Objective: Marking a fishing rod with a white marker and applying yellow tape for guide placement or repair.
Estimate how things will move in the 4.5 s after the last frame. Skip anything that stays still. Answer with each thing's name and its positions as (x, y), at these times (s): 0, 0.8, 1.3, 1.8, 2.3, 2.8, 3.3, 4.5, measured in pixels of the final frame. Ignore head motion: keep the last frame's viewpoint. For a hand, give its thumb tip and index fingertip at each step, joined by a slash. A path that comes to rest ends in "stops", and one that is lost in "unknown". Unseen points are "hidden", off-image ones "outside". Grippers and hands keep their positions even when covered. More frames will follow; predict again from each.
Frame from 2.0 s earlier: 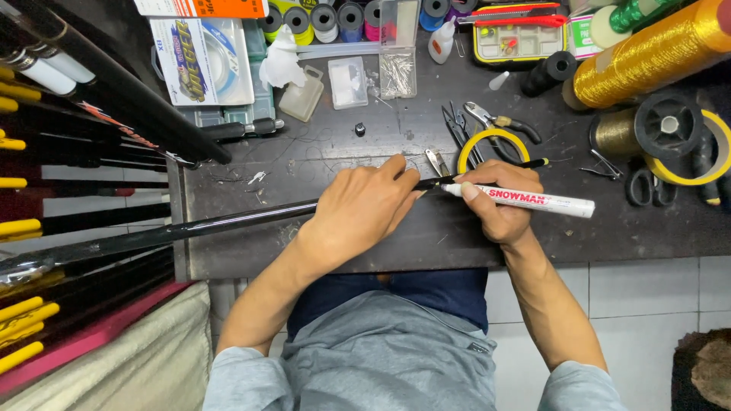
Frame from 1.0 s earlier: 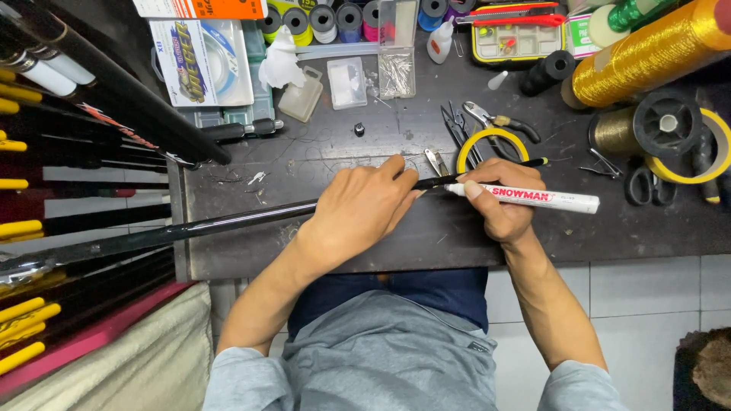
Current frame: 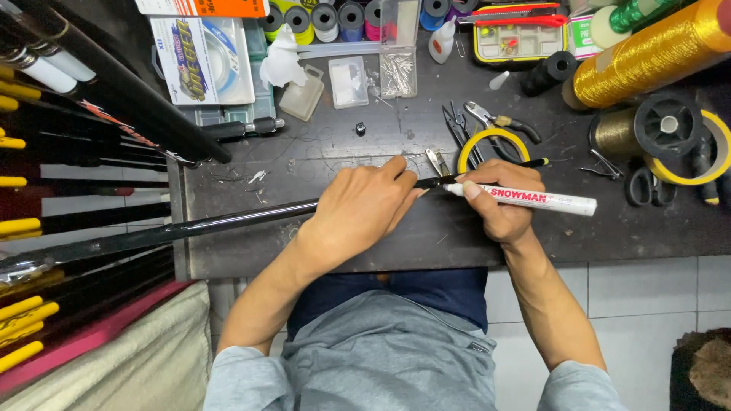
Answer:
white Snowman marker: (522, 198) (527, 196) (580, 182) (532, 193) (496, 200) (461, 209) (498, 203) (515, 198)
black telescopic fishing rod: (274, 211) (275, 212) (270, 213) (257, 215) (243, 221) (234, 224) (246, 221) (269, 214)
thin yellow tape roll: (493, 156) (493, 156) (493, 156) (493, 156) (471, 161) stops
left hand: (416, 191)/(405, 187) (414, 192)/(405, 186) (418, 191)/(397, 190) (409, 196)/(400, 188) (408, 201)/(407, 187) (401, 208)/(403, 185) (401, 203)/(402, 183) (424, 195)/(427, 188)
right hand: (464, 183)/(458, 182) (469, 183)/(463, 178) (551, 146)/(567, 133) (495, 179)/(504, 165) (460, 189)/(474, 187) (420, 198)/(442, 201) (458, 190)/(480, 192) (475, 185)/(496, 185)

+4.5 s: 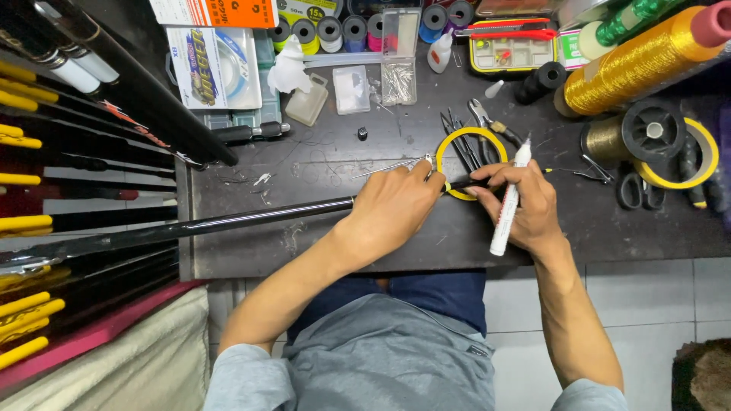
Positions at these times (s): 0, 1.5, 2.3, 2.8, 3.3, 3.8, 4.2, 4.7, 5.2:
white Snowman marker: (511, 199) (531, 174) (523, 178) (521, 180) (524, 179) (526, 177) (530, 177) (524, 181) (523, 180)
left hand: (424, 197)/(426, 190) (417, 182)/(414, 182) stops
right hand: (472, 187)/(492, 186) (474, 175)/(469, 164) (466, 172)/(461, 164) (465, 174)/(461, 168) (467, 173)/(463, 166) (468, 171)/(464, 165) (472, 172)/(468, 166) (467, 172)/(463, 166) (465, 171)/(462, 167)

